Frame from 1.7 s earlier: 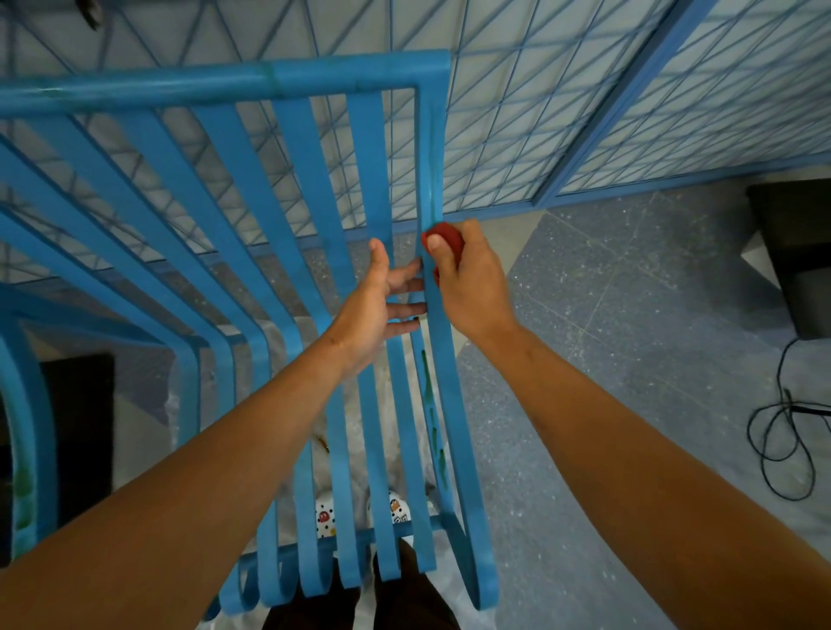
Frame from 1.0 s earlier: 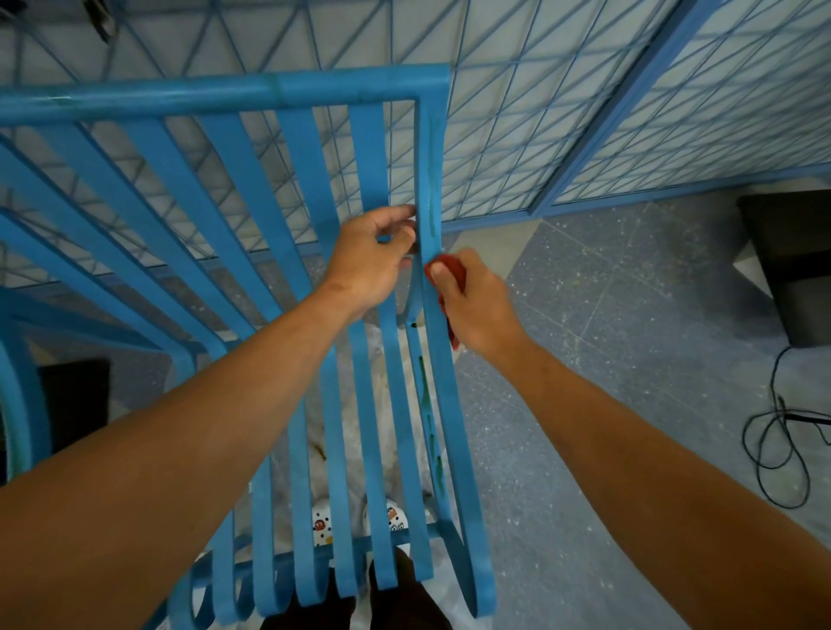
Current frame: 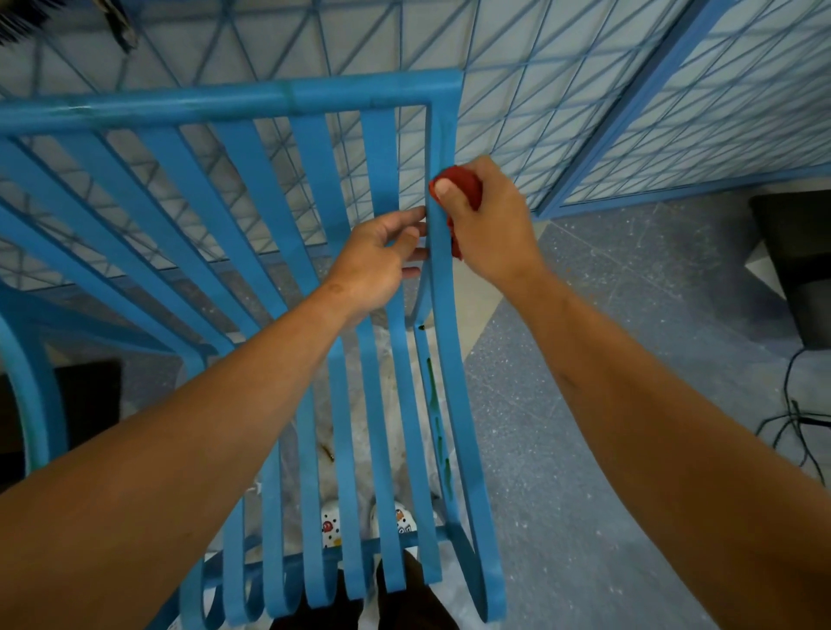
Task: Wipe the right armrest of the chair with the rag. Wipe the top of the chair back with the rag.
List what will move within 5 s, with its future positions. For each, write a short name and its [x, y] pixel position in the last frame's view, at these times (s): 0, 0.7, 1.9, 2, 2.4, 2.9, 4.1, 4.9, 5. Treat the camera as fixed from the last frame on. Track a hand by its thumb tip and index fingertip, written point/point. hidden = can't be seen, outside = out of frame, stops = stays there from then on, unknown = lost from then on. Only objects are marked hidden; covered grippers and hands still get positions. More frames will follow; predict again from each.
red rag: [458, 190] [458, 157] [451, 214] [451, 267] [468, 382] [490, 169] [347, 77] [453, 68] [459, 71]
left hand: [413, 228]/[432, 208] [392, 162]/[432, 179] [403, 213]/[430, 210] [403, 232]/[428, 229] [423, 330]/[442, 325] [349, 195]/[359, 171] [265, 85]/[263, 65] [264, 83]/[260, 60] [264, 83]/[262, 58]
right hand: [439, 180]/[451, 186] [437, 149]/[451, 153] [434, 215]/[442, 208] [437, 264]/[444, 259] [452, 382]/[454, 366] [450, 176]/[468, 130] [318, 69]/[341, 61] [304, 60]/[340, 59] [313, 80]/[333, 59]

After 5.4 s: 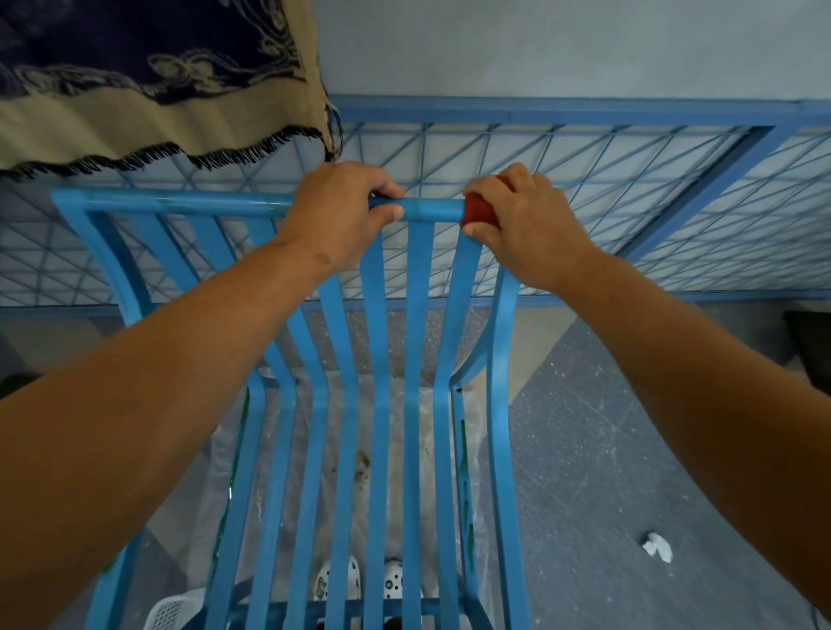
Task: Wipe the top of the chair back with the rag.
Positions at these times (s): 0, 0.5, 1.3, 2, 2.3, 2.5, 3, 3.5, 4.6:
red rag: [480, 210] [470, 213] [453, 222] [371, 217] [426, 219] [413, 217] [409, 220] [381, 214] [305, 242]
left hand: [400, 201]/[399, 184] [350, 245]/[353, 214] [316, 230]/[313, 194] [295, 225]/[308, 191] [294, 228]/[309, 193] [293, 226]/[309, 194] [291, 226]/[307, 193] [292, 227]/[307, 192] [222, 218]/[224, 191]
right hand: [466, 225]/[471, 188] [459, 226]/[470, 187] [437, 213]/[445, 195] [351, 218]/[360, 195] [407, 220]/[422, 196] [392, 215]/[410, 195] [390, 223]/[397, 195] [362, 216]/[374, 192] [300, 213]/[295, 198]

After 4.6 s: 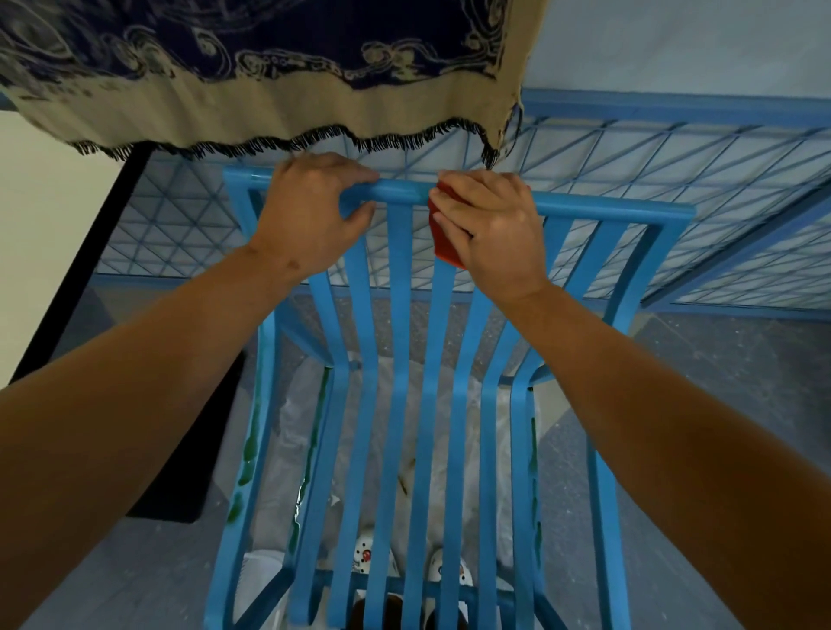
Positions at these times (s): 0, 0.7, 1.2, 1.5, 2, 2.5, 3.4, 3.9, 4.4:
red rag: [445, 231] [400, 227] [466, 231] [395, 225] [512, 237] [398, 225] [380, 221] [338, 221] [308, 218]
left hand: [372, 203]/[371, 177] [354, 208]/[368, 177] [360, 210]/[367, 180] [356, 211]/[366, 179] [356, 211]/[365, 180] [347, 211]/[360, 176] [256, 219]/[245, 165] [243, 218]/[243, 162] [247, 227]/[241, 162]
right hand: [445, 202]/[441, 188] [400, 194]/[400, 176] [481, 201]/[482, 178] [399, 193]/[403, 171] [522, 207]/[528, 180] [405, 195]/[409, 171] [382, 198]/[386, 171] [337, 193]/[337, 172] [304, 187]/[309, 161]

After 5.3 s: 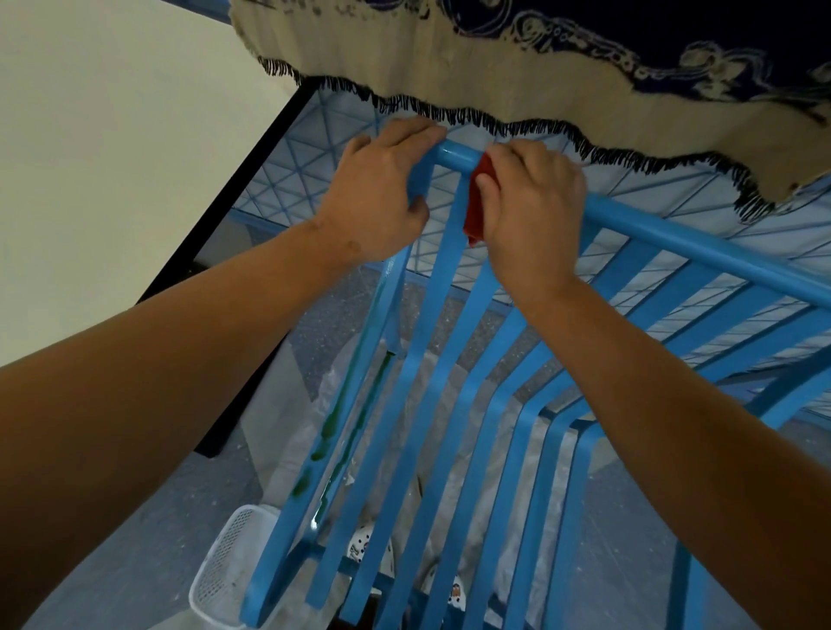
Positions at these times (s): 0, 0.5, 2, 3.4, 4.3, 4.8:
red rag: [476, 201] [500, 213] [434, 181] [456, 223] [406, 238] [386, 188]
left hand: [422, 204]/[436, 132] [395, 203]/[407, 135] [365, 224]/[360, 150] [398, 225]/[421, 221] [411, 216]/[406, 198] [396, 158]/[394, 150]
right hand: [488, 173]/[500, 149] [513, 194]/[527, 157] [419, 153]/[420, 124] [435, 217]/[455, 179] [456, 201]/[449, 189] [474, 167]/[469, 139]

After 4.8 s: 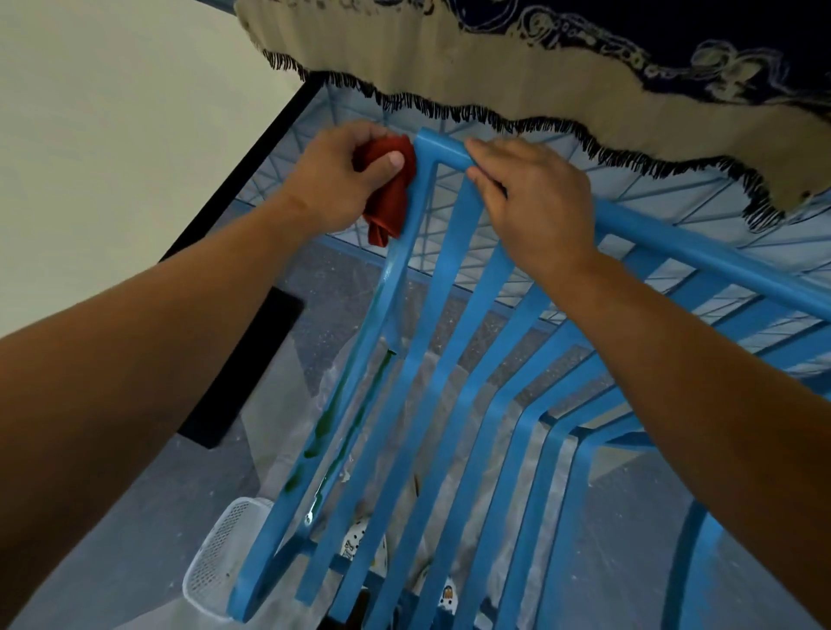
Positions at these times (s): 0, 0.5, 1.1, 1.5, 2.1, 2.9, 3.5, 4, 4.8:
red rag: [388, 186] [388, 236] [396, 227] [399, 203] [381, 267] [371, 293] [363, 324] [370, 305] [329, 393]
left hand: [399, 155]/[398, 147] [408, 214]/[392, 208] [416, 204]/[392, 199] [419, 169]/[400, 167] [401, 247]/[383, 238] [394, 269]/[375, 264] [383, 299]/[365, 298] [392, 279]/[370, 279] [360, 364]/[340, 357]

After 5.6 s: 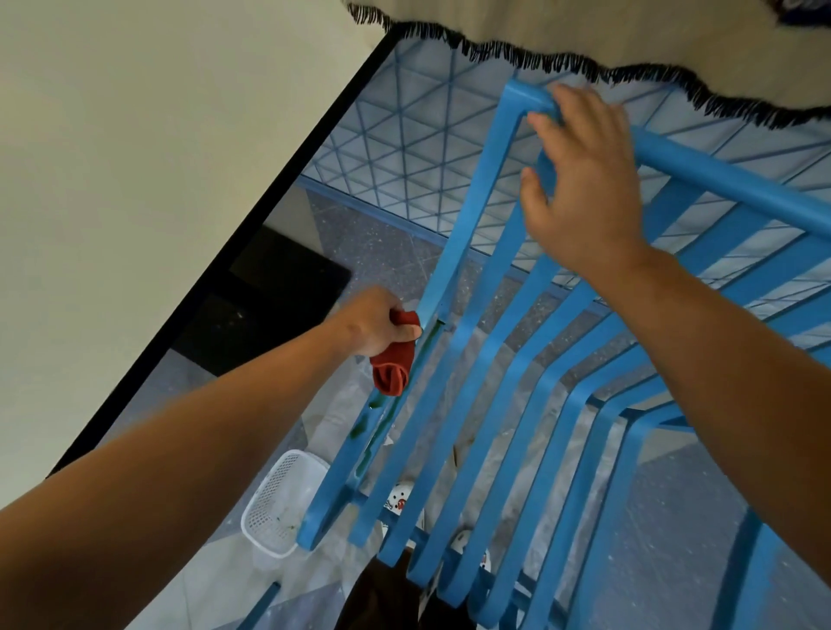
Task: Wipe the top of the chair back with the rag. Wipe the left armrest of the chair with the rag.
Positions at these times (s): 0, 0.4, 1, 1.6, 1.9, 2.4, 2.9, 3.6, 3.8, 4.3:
red rag: [396, 353] [387, 367] [373, 382] [390, 343] [414, 341] [394, 363] [416, 316] [370, 396] [376, 388] [366, 411]
left hand: [419, 329]/[401, 321] [412, 339]/[397, 332] [399, 357]/[388, 352] [382, 299]/[385, 308] [382, 322]/[397, 307] [362, 458]/[350, 418] [357, 453]/[351, 432] [356, 451]/[349, 433] [357, 452]/[352, 433] [324, 455]/[338, 448]
right hand: [534, 162]/[545, 113] [441, 263]/[437, 232] [430, 305]/[419, 270] [391, 326]/[399, 287] [404, 335]/[401, 303] [387, 373]/[393, 342] [408, 315]/[416, 295] [364, 399]/[370, 370] [371, 384]/[375, 360] [361, 408]/[373, 386]

